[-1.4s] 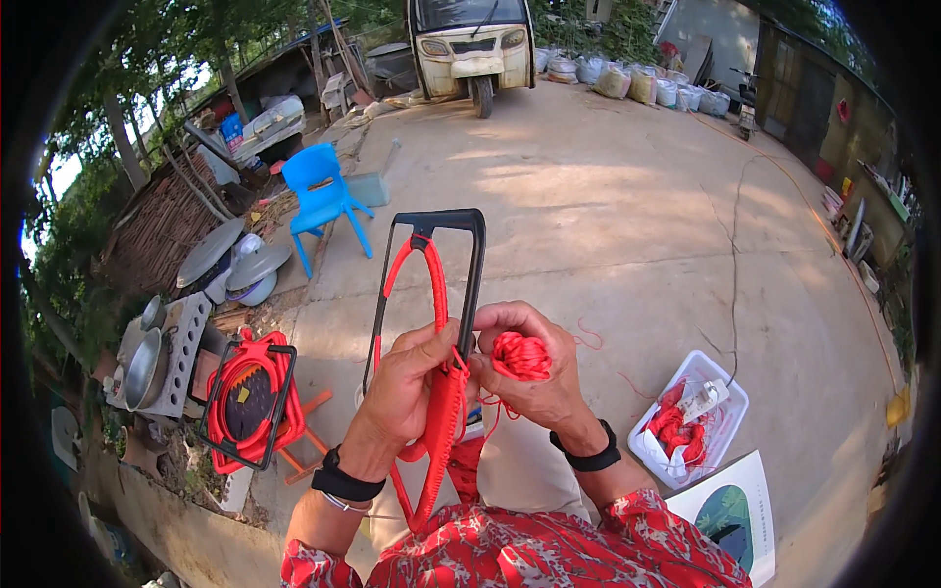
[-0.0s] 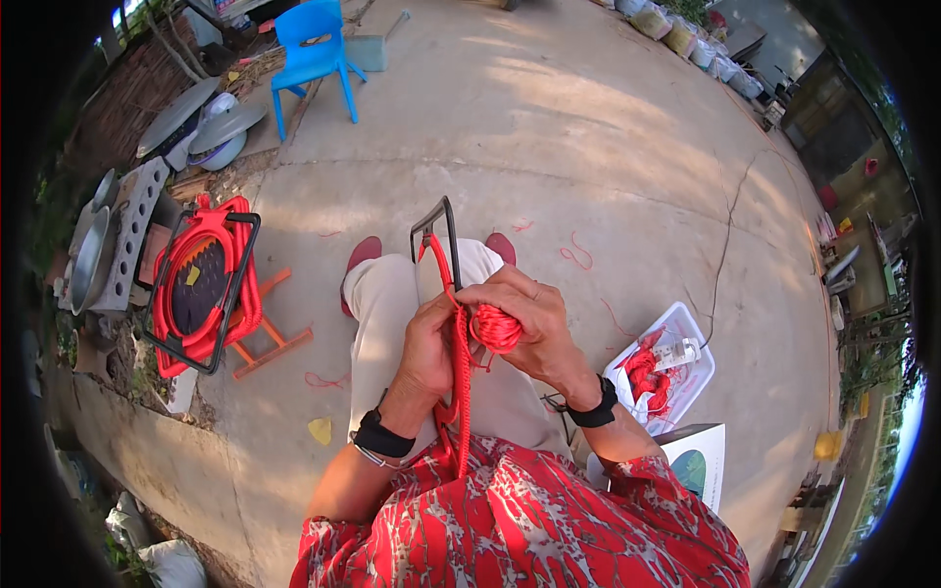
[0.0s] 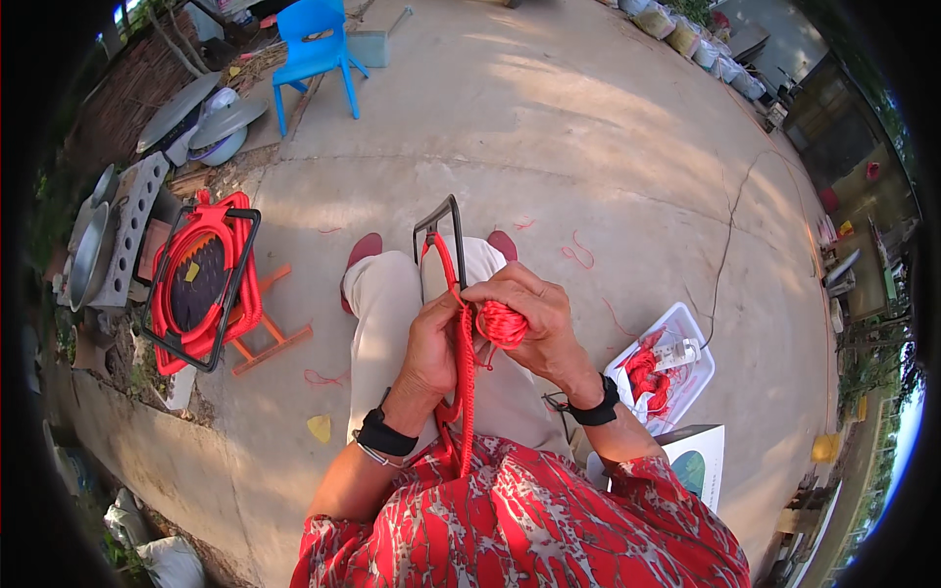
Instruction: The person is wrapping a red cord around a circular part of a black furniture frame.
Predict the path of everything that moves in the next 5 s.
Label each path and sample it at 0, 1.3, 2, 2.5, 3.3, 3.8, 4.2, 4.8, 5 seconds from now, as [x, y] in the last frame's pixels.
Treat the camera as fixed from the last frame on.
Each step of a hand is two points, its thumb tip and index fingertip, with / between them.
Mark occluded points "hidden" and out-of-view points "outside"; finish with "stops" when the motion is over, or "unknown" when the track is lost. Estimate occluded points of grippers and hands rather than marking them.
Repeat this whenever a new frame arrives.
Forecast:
black frame with red-wrapped ring: [462, 335] [441, 327] [443, 312] [433, 304] [428, 324] [432, 348] [435, 349] [451, 363] [448, 354]
bundle of red cord: [501, 323] [475, 306] [497, 270] [526, 287] [436, 334] [424, 303] [423, 320] [452, 323] [449, 308]
left hand: [442, 283]/[476, 296] [435, 295]/[443, 297] [432, 296]/[437, 281] [412, 289]/[412, 287] [415, 304]/[411, 305] [435, 344]/[428, 333] [419, 317]/[419, 317] [419, 310]/[426, 292] [425, 301]/[431, 278]
right hand: [481, 323]/[470, 291] [454, 317]/[453, 294] [474, 279]/[477, 277] [498, 283]/[499, 282] [444, 346]/[441, 316] [426, 321]/[428, 267] [432, 344]/[432, 292] [438, 315]/[435, 292] [439, 317]/[430, 300]

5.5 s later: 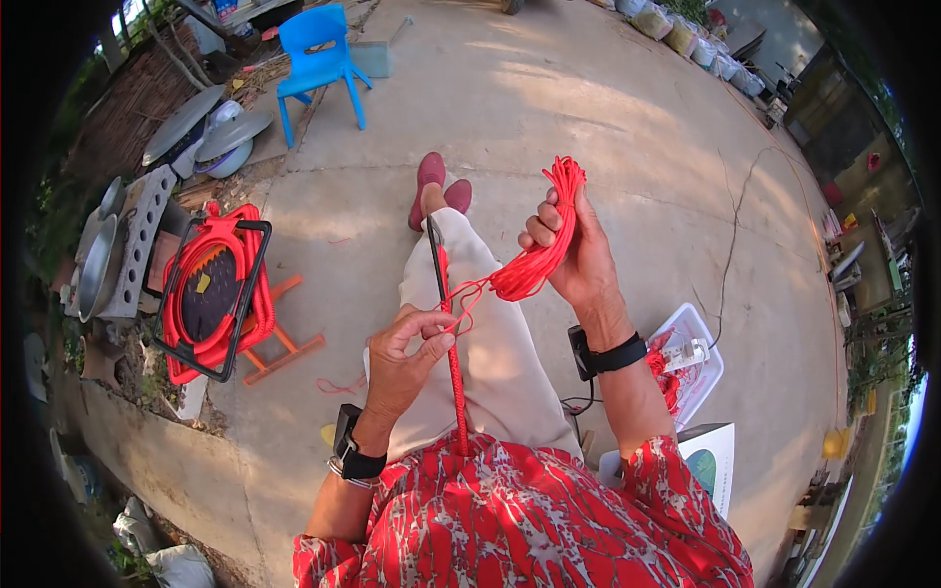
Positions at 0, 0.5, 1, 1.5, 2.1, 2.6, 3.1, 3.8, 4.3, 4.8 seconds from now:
black frame with red-wrapped ring: [450, 338] [451, 313] [451, 313] [451, 313] [451, 313] [451, 313] [451, 313] [453, 314] [460, 316] [462, 314]
bundle of red cord: [553, 240] [637, 226] [609, 270] [493, 299] [466, 272] [436, 269] [436, 253] [693, 282] [655, 266] [536, 288]
left hand: [450, 334]/[447, 318] [404, 299]/[400, 296] [428, 315]/[424, 311] [435, 311]/[426, 318] [436, 308]/[433, 293] [435, 275]/[431, 261] [415, 285]/[394, 259] [437, 288]/[433, 280] [427, 290]/[433, 266] [455, 261]/[461, 232]
right hand: [586, 185]/[554, 198] [663, 175]/[642, 185] [624, 230]/[603, 246] [488, 296]/[491, 290] [471, 280]/[471, 267] [451, 280]/[440, 263] [445, 279]/[426, 254] [720, 238]/[699, 241] [656, 272]/[649, 264] [511, 293]/[521, 282]

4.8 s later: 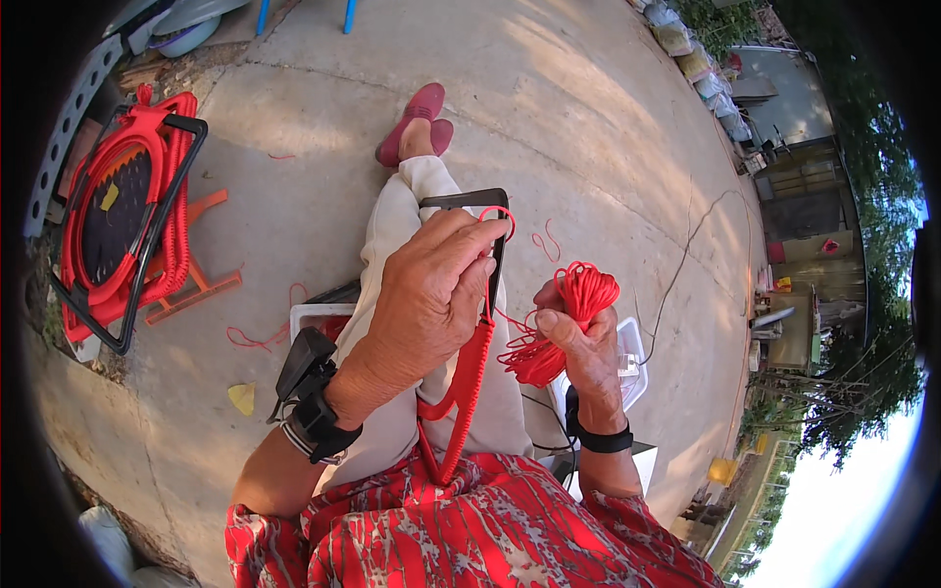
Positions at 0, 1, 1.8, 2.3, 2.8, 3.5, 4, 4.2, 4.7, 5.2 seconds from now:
bundle of red cord: [566, 313] [567, 364] [557, 314] [501, 306] [480, 295] [484, 260] [477, 271] [444, 286] [703, 342] [602, 371]
left hand: [484, 258]/[504, 221] [501, 356]/[490, 322] [494, 320]/[491, 312] [428, 279]/[432, 281] [414, 267]/[413, 269] [454, 231]/[451, 221] [420, 259]/[414, 256] [437, 267]/[430, 260] [420, 269]/[434, 265] [512, 345]/[489, 295]
right hand: [537, 313]/[543, 297] [555, 361]/[540, 364] [505, 328]/[513, 312] [501, 336]/[509, 312] [488, 319]/[495, 290] [487, 277]/[503, 259] [486, 291]/[495, 246] [457, 298]/[460, 254] [749, 304]/[730, 317] [589, 356]/[591, 359]

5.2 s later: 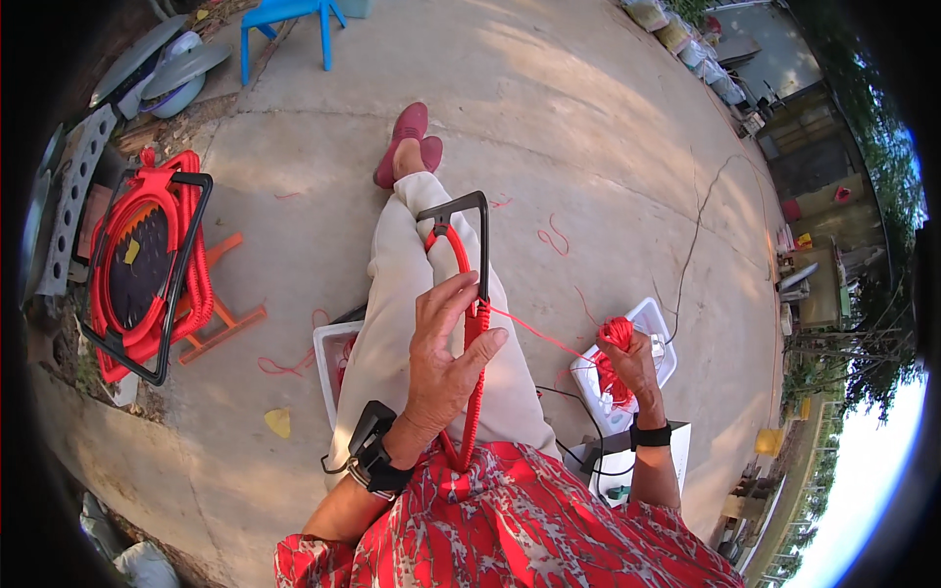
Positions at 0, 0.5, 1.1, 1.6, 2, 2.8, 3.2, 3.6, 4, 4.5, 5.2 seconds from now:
black frame with red-wrapped ring: [475, 329] [473, 330] [465, 330] [459, 333] [454, 334] [442, 340] [433, 329] [433, 330] [450, 336] stops
bundle of red cord: [616, 353] [533, 326] [558, 334] [588, 278] [550, 265] [444, 215] [440, 192] [487, 236] [718, 320] [557, 246] [609, 340]
left hand: [504, 332]/[478, 289] [495, 334]/[473, 293] [481, 329]/[466, 306] [466, 298]/[466, 298] [450, 294]/[458, 300] [413, 250]/[409, 238] [426, 263]/[427, 252] [431, 271]/[438, 268] [465, 300]/[453, 289] stops
right hand: [600, 340]/[604, 342] [504, 324]/[510, 330] [524, 322]/[540, 336] [563, 257]/[573, 279] [528, 250]/[537, 250] [478, 258]/[483, 240] [463, 269]/[452, 240] [505, 251]/[501, 217] [765, 273]/[727, 284] [534, 232]/[541, 240] [580, 362]/[557, 353]

